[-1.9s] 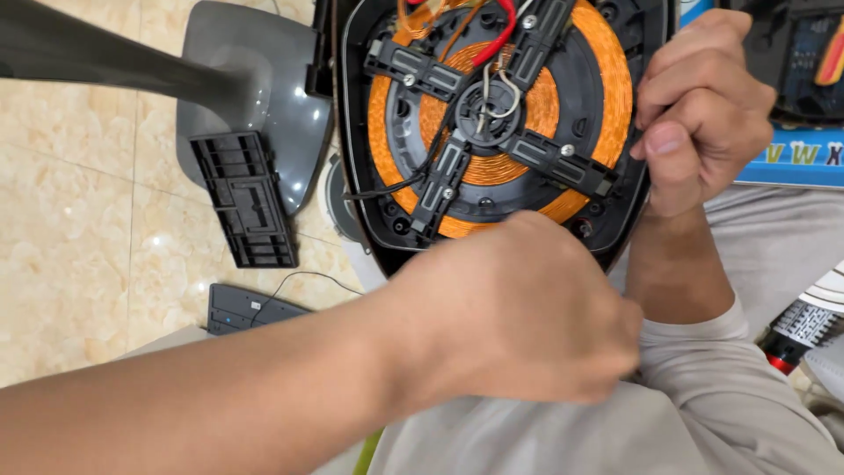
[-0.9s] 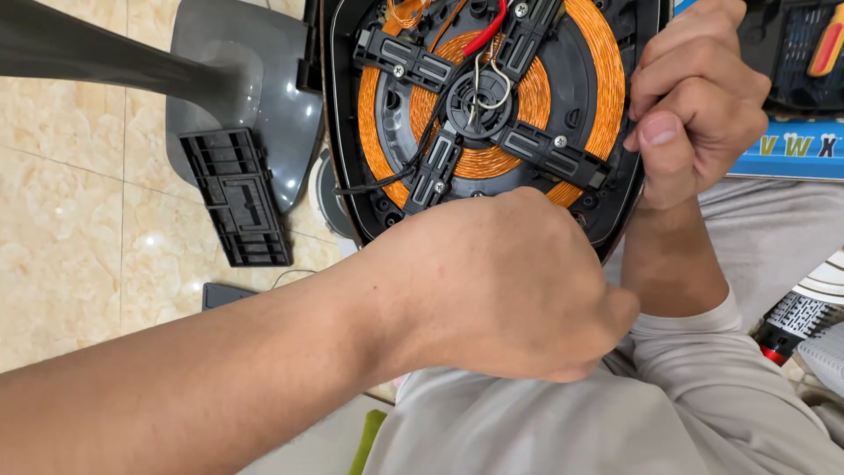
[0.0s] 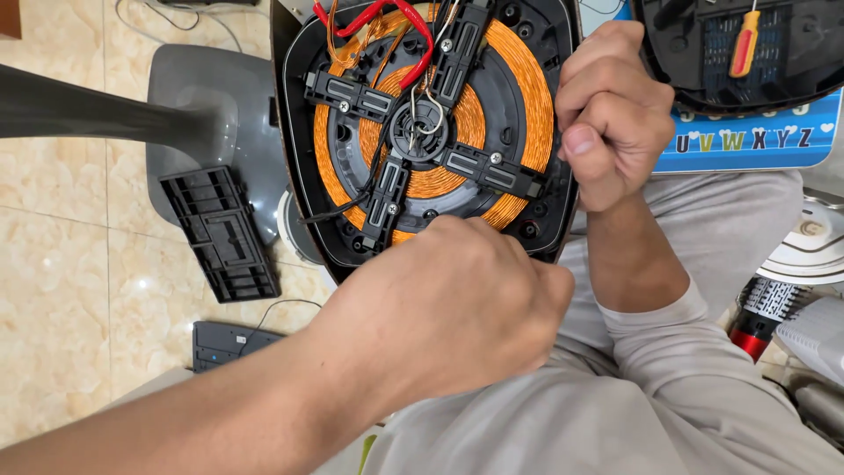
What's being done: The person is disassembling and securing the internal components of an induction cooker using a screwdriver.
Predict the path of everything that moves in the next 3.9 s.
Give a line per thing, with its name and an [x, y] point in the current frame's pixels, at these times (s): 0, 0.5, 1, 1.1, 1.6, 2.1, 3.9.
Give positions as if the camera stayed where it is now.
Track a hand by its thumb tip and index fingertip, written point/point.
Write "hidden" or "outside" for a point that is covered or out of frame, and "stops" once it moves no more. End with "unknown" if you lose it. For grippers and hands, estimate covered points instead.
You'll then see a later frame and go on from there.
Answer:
black-handled screwdriver: hidden hidden hidden hidden hidden [484, 359] [354, 331]
left hand: [510, 285]/[490, 298] [504, 286]/[485, 284] [511, 260]/[484, 266] [514, 260]/[478, 266] [522, 293]/[495, 300] [518, 399]/[504, 385] [345, 355]/[330, 326]
right hand: [564, 133]/[579, 153] [564, 140]/[581, 157] [561, 144]/[576, 160] [559, 144]/[576, 160] [563, 144]/[578, 163] [558, 152]/[575, 169] [724, 333]/[781, 248]

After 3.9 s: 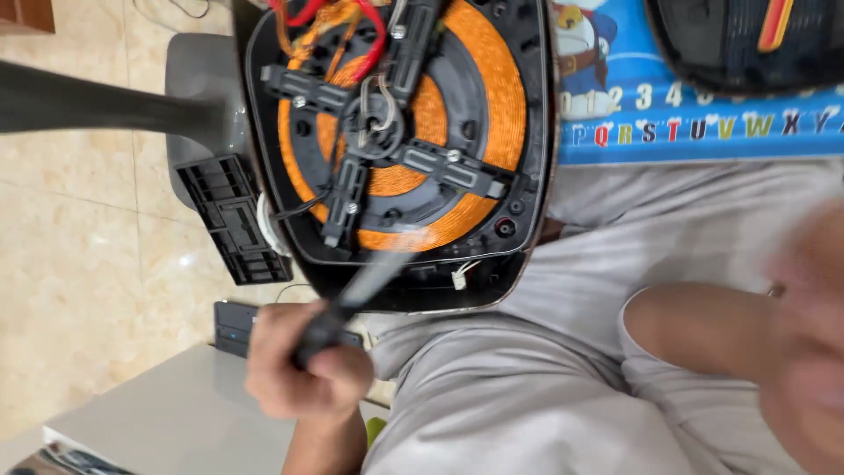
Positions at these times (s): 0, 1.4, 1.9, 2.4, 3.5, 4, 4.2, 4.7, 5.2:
black-handled screwdriver: [338, 314] outside hidden hidden [745, 263] [705, 260] [718, 265] [705, 267] [735, 230]
left hand: [326, 336]/[314, 307] [327, 241]/[307, 223] [391, 226]/[364, 216] [437, 281]/[435, 267] [482, 224]/[465, 214] [485, 222]/[472, 208] [486, 219]/[474, 204] [487, 228]/[491, 211] [526, 246]/[545, 204]
right hand: [725, 345]/[791, 254] outside unknown

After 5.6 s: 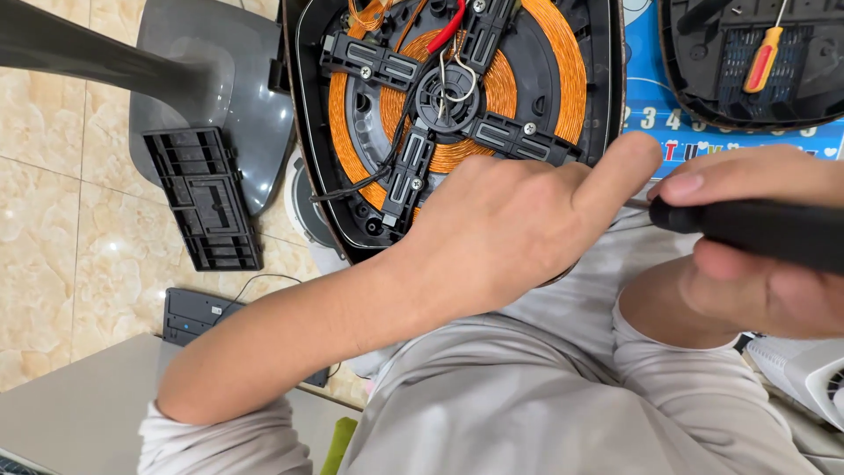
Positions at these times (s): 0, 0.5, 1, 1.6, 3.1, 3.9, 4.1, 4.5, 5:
black-handled screwdriver: [732, 224] [724, 233] [693, 212] [696, 180] [725, 180] [695, 179] [689, 183] [699, 185] [726, 168]
small silver screw: hidden hidden hidden [560, 189] [592, 190] [565, 173] [560, 173] [564, 175] [580, 165]
left hand: [591, 204]/[620, 156] [592, 158]/[716, 89] [560, 212]/[627, 110] [295, 230]/[312, 237] [357, 213]/[349, 197] [335, 250]/[333, 237] [326, 256]/[325, 242] [312, 267]/[315, 252] [309, 265]/[315, 249]
right hand: [701, 254]/[718, 197] [656, 256]/[670, 194] [641, 236]/[805, 184] [692, 222]/[742, 112] [716, 220]/[751, 157] [633, 205]/[769, 179] [618, 205]/[740, 175] [675, 196]/[741, 154] [667, 219]/[835, 164]

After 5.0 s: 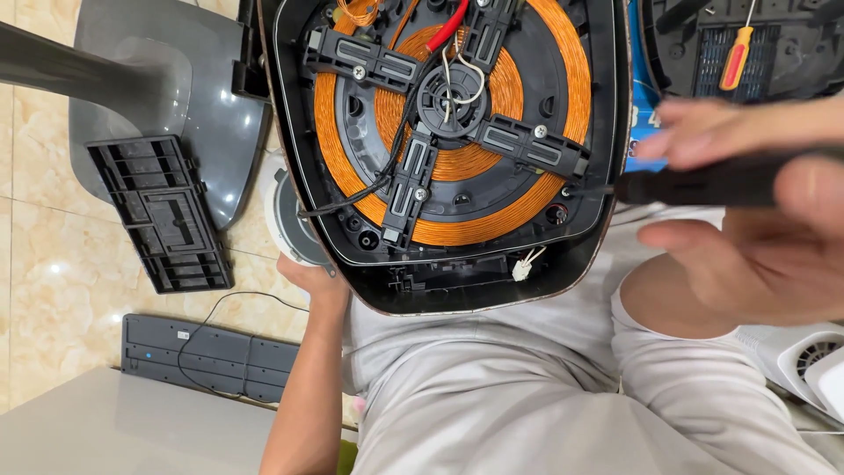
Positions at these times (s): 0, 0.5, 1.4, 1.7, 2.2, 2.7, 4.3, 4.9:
black-handled screwdriver: [699, 185] [770, 110] [826, 50] outside outside hidden outside outside
small silver screw: [566, 191] [595, 209] [595, 209] [595, 209] [595, 209] [595, 209] hidden hidden
small silver screw: hidden hidden hidden hidden hidden hidden [265, 156] [223, 152]
left hand: [287, 304]/[292, 286] [281, 290]/[292, 272] [311, 251]/[328, 235] [310, 254]/[329, 238] [337, 281]/[342, 271] [474, 357]/[447, 374] [294, 154]/[178, 115] [257, 152]/[123, 105]
right hand: [647, 231]/[805, 183] outside/[815, 1] outside outside outside [789, 14]/[784, 25] outside outside

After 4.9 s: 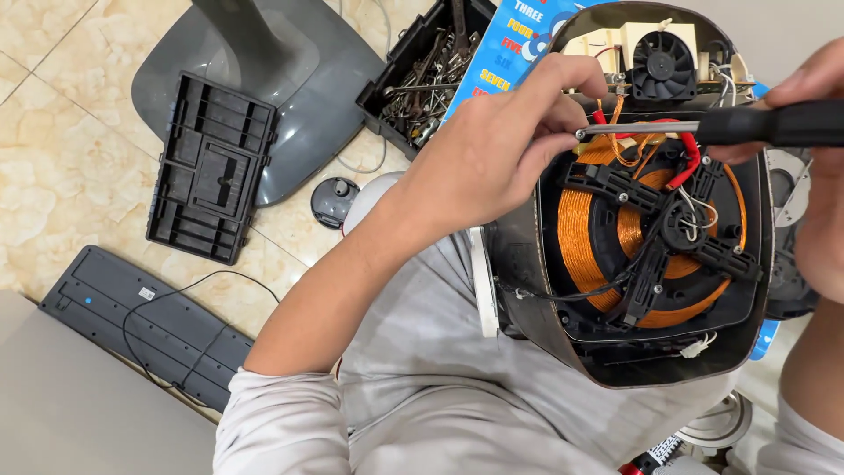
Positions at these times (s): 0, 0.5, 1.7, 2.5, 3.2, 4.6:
black-handled screwdriver: [732, 127] [720, 132] [659, 115] [647, 115] [631, 82] [647, 85]
left hand: [565, 143]/[597, 83] [556, 145]/[600, 91] [542, 140]/[591, 86] [535, 147]/[571, 102] [393, 110]/[389, 97] [395, 95]/[386, 90]
right hand: [827, 116]/[782, 96] [821, 134]/[761, 94] [657, 115]/[697, 77] [615, 118]/[638, 77] [602, 93]/[683, 61] [590, 92]/[671, 52]

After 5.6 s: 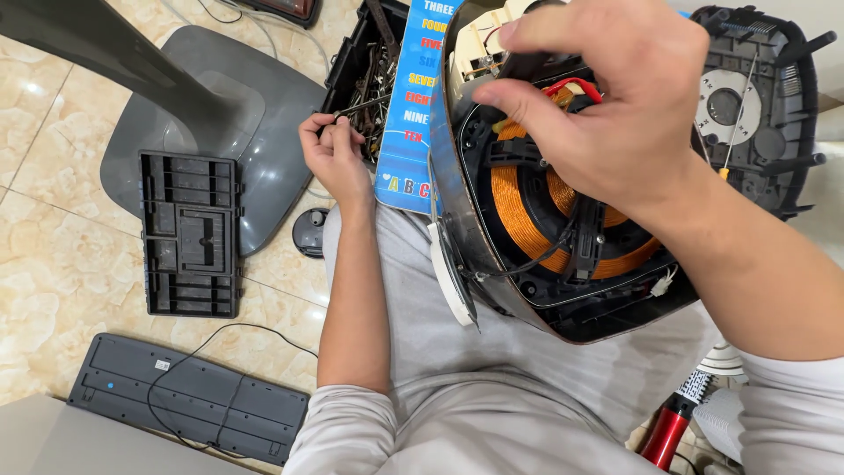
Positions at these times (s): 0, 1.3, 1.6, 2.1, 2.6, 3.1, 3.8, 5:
black-handled screwdriver: [525, 59] [821, 74] [752, 100] [735, 101] outside outside [836, 88] hidden
small silver screw: hidden hidden hidden hidden [774, 100] [734, 87] [685, 70] hidden
thin metal wrench: [361, 106] [322, 134] [341, 122] [329, 133] hidden hidden hidden hidden
left hand: [341, 122]/[330, 120] [331, 124]/[323, 124] [337, 121]/[330, 121] [336, 125]/[329, 125] [587, 114]/[599, 98] [766, 47]/[811, 28] [659, 78]/[717, 24] [640, 94]/[674, 48]
right hand: [486, 86]/[519, 24] [791, 103]/[800, 97] [740, 120]/[735, 108] [729, 117]/[733, 109] [782, 106]/[801, 93] [811, 85]/[813, 63] outside [689, 61]/[757, 18]

